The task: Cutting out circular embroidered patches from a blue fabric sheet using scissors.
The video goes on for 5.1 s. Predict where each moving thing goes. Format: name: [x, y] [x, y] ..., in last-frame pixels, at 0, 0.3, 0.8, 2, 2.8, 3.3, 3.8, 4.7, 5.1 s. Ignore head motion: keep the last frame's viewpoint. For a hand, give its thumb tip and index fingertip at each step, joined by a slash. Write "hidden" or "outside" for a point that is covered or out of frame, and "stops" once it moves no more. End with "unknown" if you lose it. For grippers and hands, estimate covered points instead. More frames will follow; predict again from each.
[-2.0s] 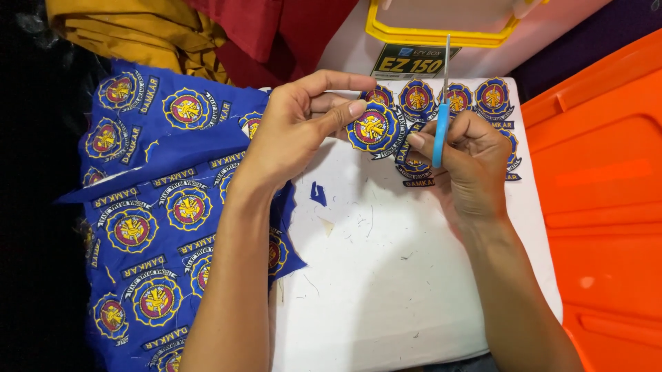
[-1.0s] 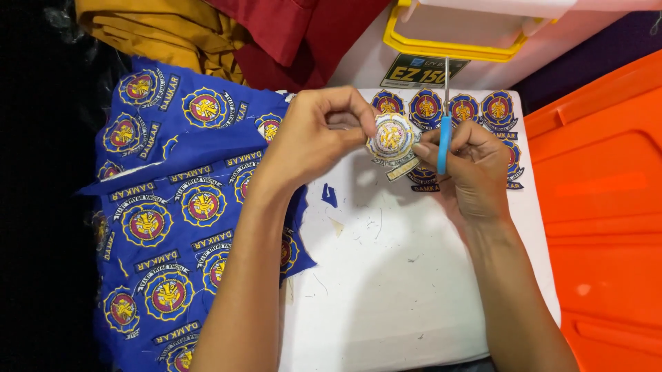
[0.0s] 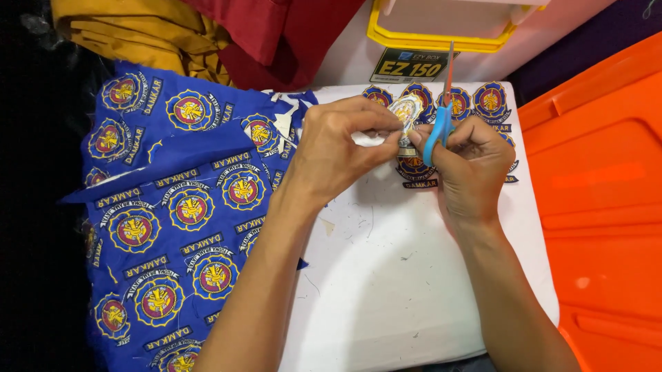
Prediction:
blue-handled scissors: [444, 116] [444, 114] [444, 112] [427, 129] [442, 118] [435, 121] [436, 120] [498, 102] [491, 112]
cut-out embroidered patch: [407, 119] [404, 120] [394, 119] [370, 113] [403, 127] [396, 134] [396, 133] [473, 79] [469, 93]
left hand: [403, 134]/[401, 128] [391, 128]/[397, 126] [379, 130]/[389, 122] [359, 123]/[361, 115] [316, 92]/[317, 109] [401, 143]/[384, 147] [384, 120]/[385, 140] [348, 101]/[332, 59] [366, 133]/[349, 92]
right hand: [413, 139]/[454, 157] [416, 138]/[455, 157] [416, 137]/[450, 153] [424, 154]/[447, 158] [417, 141]/[444, 149] [414, 150]/[455, 159] [413, 150]/[454, 159] [483, 118]/[499, 136] [475, 123]/[489, 141]

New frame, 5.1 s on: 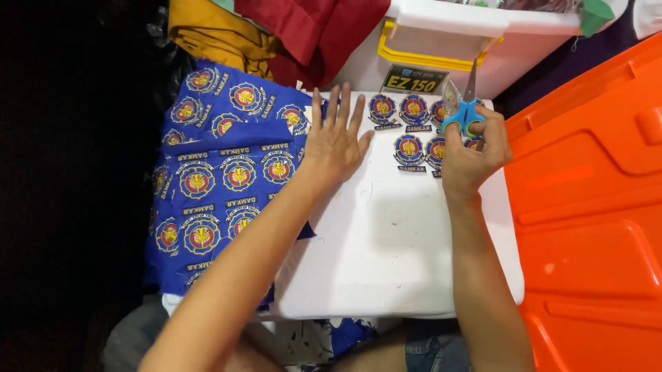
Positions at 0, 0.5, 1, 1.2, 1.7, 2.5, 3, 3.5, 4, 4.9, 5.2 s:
blue-handled scissors: [467, 110] [462, 111] [468, 109] [439, 117] [370, 151] [453, 206] [459, 213] stops
cut-out embroidered patch: [451, 97] [447, 99] [451, 95] [419, 107] [370, 143] [363, 151] stops
left hand: [373, 128]/[362, 98] [383, 193]/[372, 154] [405, 347]/[396, 338] [396, 263]/[376, 200] [399, 259]/[374, 213] [412, 275]/[402, 218] [337, 285]/[333, 285] outside [312, 181]/[286, 156] [285, 170]/[277, 162] [274, 154]/[273, 127]
right hand: [460, 123]/[469, 134] [456, 118]/[467, 133] [461, 122]/[474, 134] [440, 130]/[453, 139] [383, 163]/[389, 162] [465, 224]/[463, 217] outside [331, 355]/[316, 277] [334, 266]/[340, 270] [341, 180]/[333, 180] [320, 175]/[314, 158]

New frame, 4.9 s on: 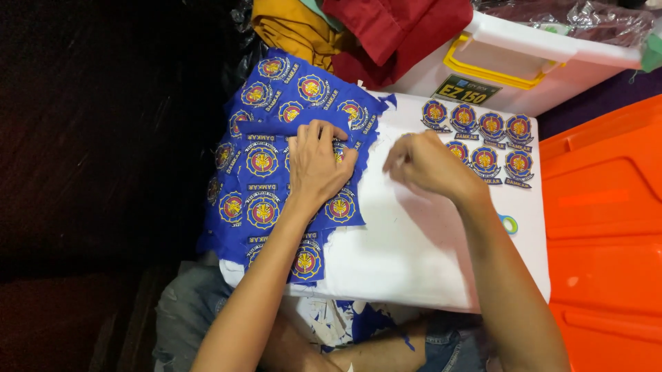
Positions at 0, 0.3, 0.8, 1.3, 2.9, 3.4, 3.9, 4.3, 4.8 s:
smaller blue fabric sheet with patches: [288, 196] [288, 196] [288, 196] [288, 196] [375, 213] [390, 226] [414, 228] [397, 208] [392, 207]
left hand: [346, 152]/[340, 143] [340, 135]/[345, 110] [332, 134]/[337, 121] [329, 133]/[333, 121] [341, 356]/outside [482, 336]/[478, 353] [422, 238]/[393, 194] [398, 215]/[386, 194] [392, 214]/[378, 190]
right hand: [395, 170]/[387, 169] [382, 162]/[378, 145] [375, 180]/[375, 157] [375, 150]/[368, 146] [417, 197]/[438, 186] [431, 223]/[446, 203] [461, 211]/[469, 183] [495, 221]/[506, 218] [500, 236]/[509, 232]

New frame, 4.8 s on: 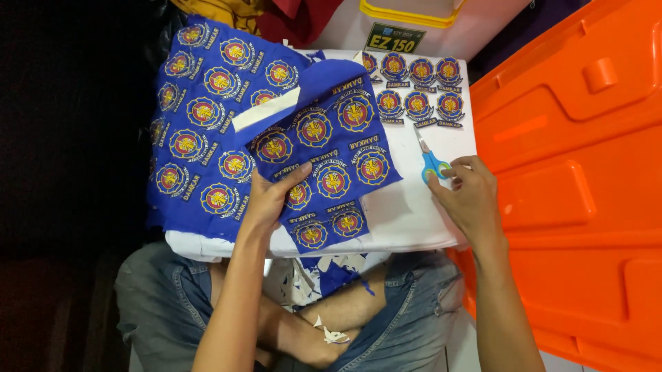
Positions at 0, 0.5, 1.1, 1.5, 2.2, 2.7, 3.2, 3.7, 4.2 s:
blue-handled scissors: [430, 162] [428, 183] [376, 226] [372, 221] [368, 220] [368, 217] [367, 215] [366, 211] [365, 209]
left hand: [316, 165]/[303, 145] [311, 161]/[297, 142] [307, 160]/[294, 143] [307, 161]/[295, 141] [311, 164]/[300, 146] [319, 175]/[301, 147] [320, 177]/[300, 144] [327, 194]/[307, 151] [327, 196]/[309, 151]
right hand: [434, 179]/[443, 174] [426, 205]/[436, 197] [371, 248]/[375, 244] [366, 240]/[373, 244] [362, 237]/[372, 242] [361, 234]/[372, 241] [358, 226]/[372, 237] [358, 224]/[368, 236] [356, 223]/[367, 234]

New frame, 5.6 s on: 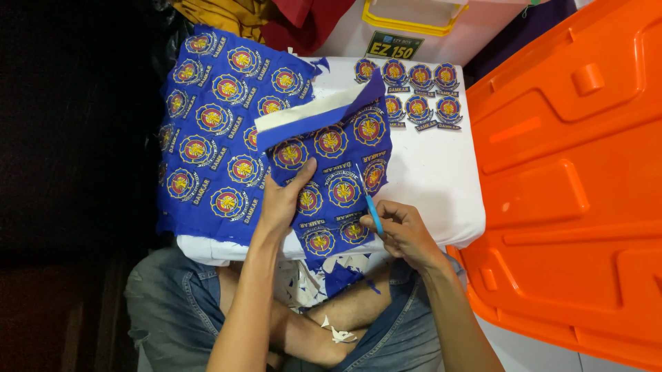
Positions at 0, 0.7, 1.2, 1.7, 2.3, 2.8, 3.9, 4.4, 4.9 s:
blue-handled scissors: [370, 205] [372, 204] [371, 202] [366, 200] [361, 207] [377, 202] [345, 213] [342, 210] [348, 211]
smaller blue fabric sheet with patches: [331, 168] [336, 179] [335, 182] [330, 184] [331, 189] stops
left hand: [323, 163]/[315, 149] [334, 180]/[323, 165] [337, 191]/[325, 171] [329, 187]/[317, 171] [310, 177]/[246, 119] [333, 161]/[316, 159] [293, 175]/[290, 167] [301, 175]/[307, 170] [304, 171]/[310, 165]
right hand: [362, 217]/[375, 229] [362, 214]/[372, 229] [361, 217]/[371, 230] [360, 213]/[371, 225] [356, 222]/[373, 228] [386, 219]/[388, 215] [345, 238]/[359, 228] [339, 233]/[347, 228] [342, 233]/[353, 231]

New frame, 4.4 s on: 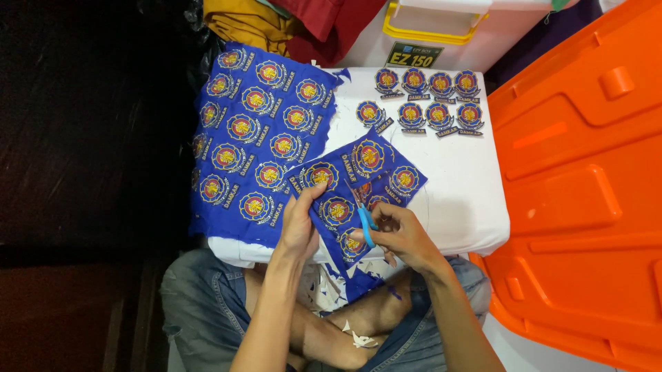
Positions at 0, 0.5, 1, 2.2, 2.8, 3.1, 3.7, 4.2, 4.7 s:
blue-handled scissors: [364, 215] [369, 216] [373, 214] [376, 212] [381, 207] [381, 206] [374, 206] [374, 198] [388, 187]
smaller blue fabric sheet with patches: [350, 194] [353, 198] [355, 198] [363, 207] [367, 211] [365, 212] [359, 217] [358, 217] [342, 209]
left hand: [325, 180]/[330, 176] [328, 176]/[333, 171] [334, 179]/[337, 171] [346, 189]/[349, 190] [353, 200]/[356, 198] [358, 200]/[361, 199] [343, 206]/[344, 198] [346, 202]/[342, 187] [319, 168]/[286, 165]
right hand: [361, 237]/[369, 232] [364, 237]/[374, 235] [367, 233]/[378, 235] [368, 227]/[381, 231] [374, 221]/[386, 225] [374, 217]/[385, 225] [369, 219]/[384, 228] [368, 212]/[383, 223] [383, 206]/[401, 210]

